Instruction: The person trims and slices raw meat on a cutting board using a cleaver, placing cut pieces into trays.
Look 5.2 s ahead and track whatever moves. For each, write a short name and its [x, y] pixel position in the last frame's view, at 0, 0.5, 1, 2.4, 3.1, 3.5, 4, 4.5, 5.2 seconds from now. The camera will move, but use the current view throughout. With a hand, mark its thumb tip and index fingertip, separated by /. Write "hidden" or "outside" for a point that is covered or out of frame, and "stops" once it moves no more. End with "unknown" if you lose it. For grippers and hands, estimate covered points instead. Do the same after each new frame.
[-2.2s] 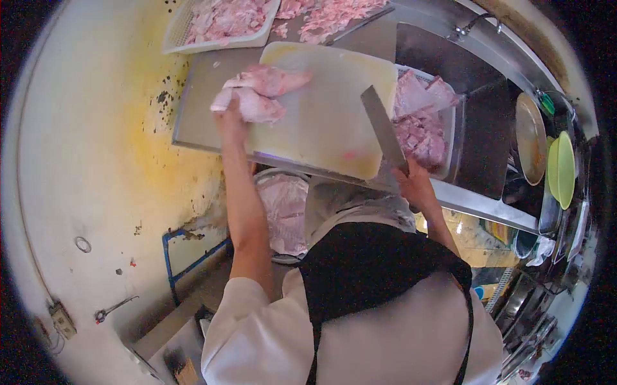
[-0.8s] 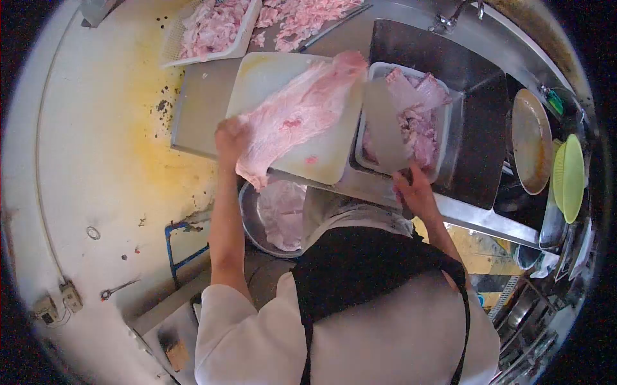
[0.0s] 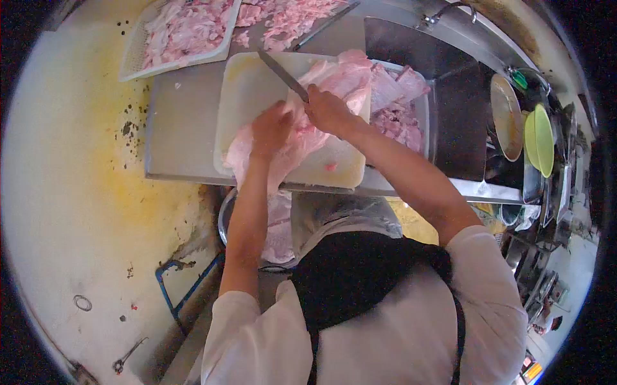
steel cleaver: [285, 77] [371, 168] [404, 165] [310, 120] [351, 140] [377, 156] [419, 133] [407, 126] [367, 98]
pink pork slab with reddish end: [328, 91] [341, 91] [341, 91] [307, 93] [311, 92] [311, 92] [319, 103] [337, 76] [329, 91]
long pale piece of pork fat: hidden [203, 141] [201, 121] stops
pale fat trimming: hidden hidden hidden [295, 127] [273, 142] [189, 15] hidden hidden hidden
left hand: [292, 115]/[285, 107] [165, 98]/[165, 93] [296, 68]/[290, 58] [280, 122]/[273, 115] [262, 137]/[257, 126] [172, 33]/[158, 31] [330, 92]/[327, 79] [310, 82]/[299, 87] [334, 107]/[326, 109]
right hand: [308, 105]/[313, 93] [394, 211]/[401, 200] [414, 208]/[418, 203] [351, 145]/[350, 133] [395, 172]/[394, 153] [404, 195]/[409, 186] [422, 178]/[425, 173] [415, 167]/[415, 163] [381, 139]/[380, 128]

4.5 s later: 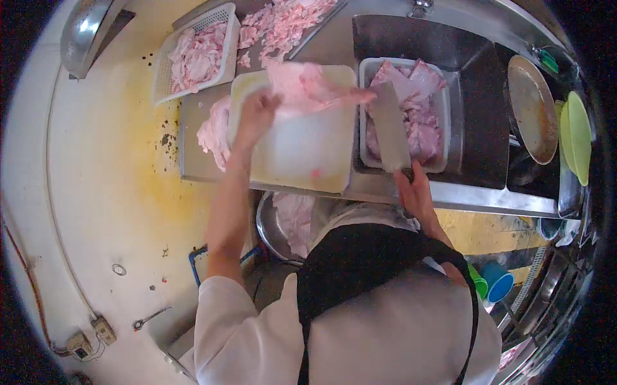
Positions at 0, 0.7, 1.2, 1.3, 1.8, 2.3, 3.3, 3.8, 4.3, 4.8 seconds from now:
steel cleaver: [389, 128] [340, 105] [347, 151] [345, 135] [337, 149] [325, 151] [276, 119] [354, 173] [351, 129] [349, 153]
pink pork slab with reddish end: [307, 89] [310, 102] [316, 107] [311, 106] [319, 107] [313, 108] [308, 111] [308, 111] [311, 105] [315, 107]
pale fat trimming: hidden hidden hidden hidden hidden [285, 128] [270, 143] [186, 83] hidden hidden
left hand: [279, 99]/[272, 105] [318, 116]/[312, 118] [302, 114]/[304, 117] [301, 114]/[302, 119] [286, 114]/[293, 119] [269, 112]/[273, 120] [256, 130]/[259, 140] [167, 75]/[172, 74] [322, 124]/[318, 122] [307, 123]/[306, 124]
right hand: [398, 173]/[402, 168] [356, 145]/[361, 132] [368, 184]/[372, 171] [364, 171]/[368, 159] [358, 180]/[359, 168] [347, 181]/[351, 172] [307, 142]/[309, 130] [384, 203]/[389, 192] [365, 163]/[370, 151] [371, 187]/[374, 176]

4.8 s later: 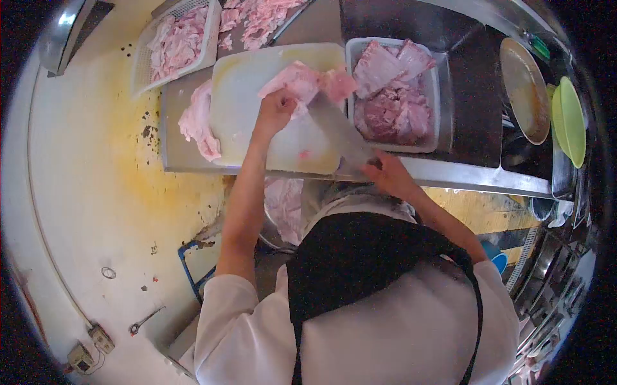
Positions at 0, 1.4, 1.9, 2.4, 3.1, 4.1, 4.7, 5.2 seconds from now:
steel cleaver: [339, 132] [279, 109] [323, 135] [331, 105] [309, 90] [355, 115] [365, 103] [324, 101]
pink pork slab with reddish end: [303, 84] [299, 88] [299, 88] [302, 87] [321, 91] [304, 93] [308, 70] [299, 74]
left hand: [294, 102]/[293, 103] [256, 132]/[263, 134] [153, 73]/[158, 70] [296, 87]/[298, 81] [281, 85]/[282, 87] [289, 97]/[281, 91] [286, 78]/[282, 68] [305, 116]/[284, 93]
right hand: [364, 166]/[367, 155] [315, 132]/[316, 121] [359, 165]/[362, 151] [349, 144]/[352, 135] [320, 126]/[325, 125] [368, 162]/[368, 159] [377, 153]/[379, 147] [356, 131]/[355, 115]

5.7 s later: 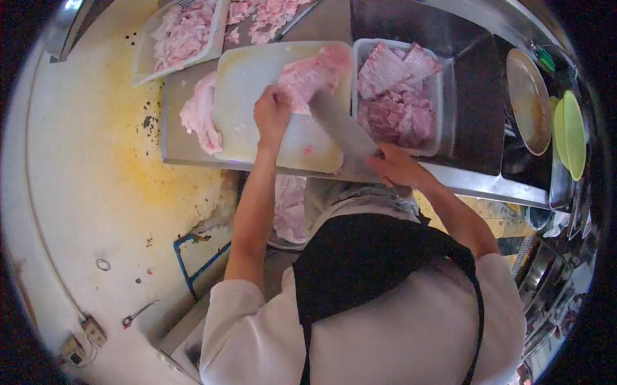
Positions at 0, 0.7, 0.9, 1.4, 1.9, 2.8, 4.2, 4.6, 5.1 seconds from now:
steel cleaver: [342, 125] [328, 120] [324, 107] [326, 108] [302, 92] [292, 98] [331, 111] [307, 114] [278, 65]
left hand: [286, 93]/[284, 93] [288, 96]/[290, 97] [284, 93]/[287, 95] [281, 88]/[276, 87] [281, 90]/[280, 87] [279, 85]/[278, 72] [302, 72]/[298, 58] [262, 64]/[260, 60] [275, 69]/[277, 57]
right hand: [368, 161]/[369, 151] [348, 156]/[350, 146] [343, 146]/[346, 136] [346, 150]/[350, 142] [316, 132]/[321, 121] [298, 143]/[309, 133] [330, 163]/[339, 158] [312, 160]/[322, 154] [286, 103]/[295, 97]

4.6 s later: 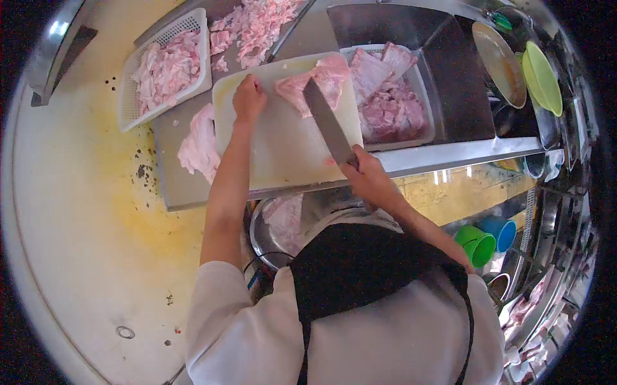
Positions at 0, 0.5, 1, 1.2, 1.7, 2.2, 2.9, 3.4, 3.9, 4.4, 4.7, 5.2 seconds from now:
steel cleaver: [328, 121] [283, 82] [326, 142] [347, 139] [279, 87] [373, 144] [429, 102] [423, 110] [423, 116] [412, 123] [398, 113] [351, 110]
honing steel rod: [291, 29] [291, 29] [291, 29] [291, 29] [291, 29] [291, 29] [291, 29] [291, 29] [291, 29] [303, 18] [304, 30] [293, 105]
handful of small fat scraps: hidden hidden [278, 95] [292, 128] [302, 119] [303, 114] hidden hidden hidden hidden hidden hidden
left hand: [260, 86]/[258, 83] [275, 89]/[274, 77] [276, 94]/[274, 91] [291, 130]/[289, 124] [301, 120]/[298, 109] [304, 118]/[300, 112] [209, 53]/[191, 45] [326, 152]/[326, 147] [242, 30]/[237, 24] [285, 39]/[276, 38] [296, 77]/[291, 82] [293, 158]/[293, 162]
right hand: [344, 165]/[350, 157] [299, 117]/[305, 111] [350, 179]/[358, 170] [374, 176]/[379, 167] [314, 116]/[317, 106] [406, 175]/[411, 166] [420, 152]/[423, 158] [414, 158]/[424, 164] [417, 150]/[420, 152] [415, 148]/[421, 138] [413, 135]/[418, 121] [379, 130]/[379, 116]

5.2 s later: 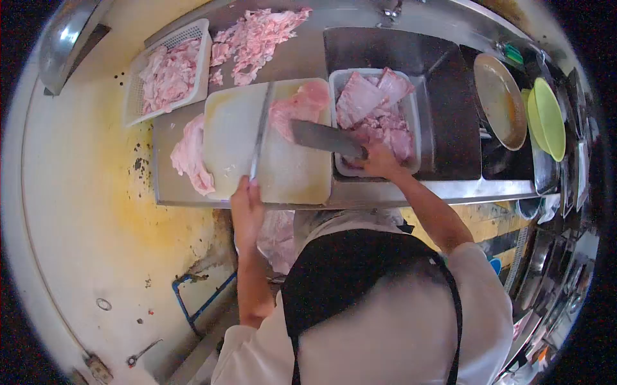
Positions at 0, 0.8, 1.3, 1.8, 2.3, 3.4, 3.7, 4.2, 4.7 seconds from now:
steel cleaver: [326, 139] [334, 120] [331, 115] [374, 96] [380, 125] [312, 142] [283, 129] [294, 139] [310, 148]
honing steel rod: [259, 135] [260, 121] [262, 103] [272, 55] stops
pink pork slab with reddish end: [298, 108] [298, 108] [298, 108] [298, 108] [304, 112] [273, 119] [274, 115] [272, 113] [275, 120]
left hand: [254, 182]/[255, 185] [252, 174]/[251, 177] [242, 152]/[241, 155] [247, 87]/[243, 85] [317, 105]/[308, 92] [271, 141]/[255, 129] [268, 144]/[251, 134] [268, 143]/[248, 136] [271, 148]/[266, 150]
right hand: [350, 161]/[353, 147] [352, 149]/[354, 136] [369, 132]/[373, 124] [389, 128]/[394, 125] [390, 165]/[396, 162] [345, 171]/[345, 159] [314, 148]/[317, 136] [325, 161]/[328, 158] [339, 180]/[337, 168]

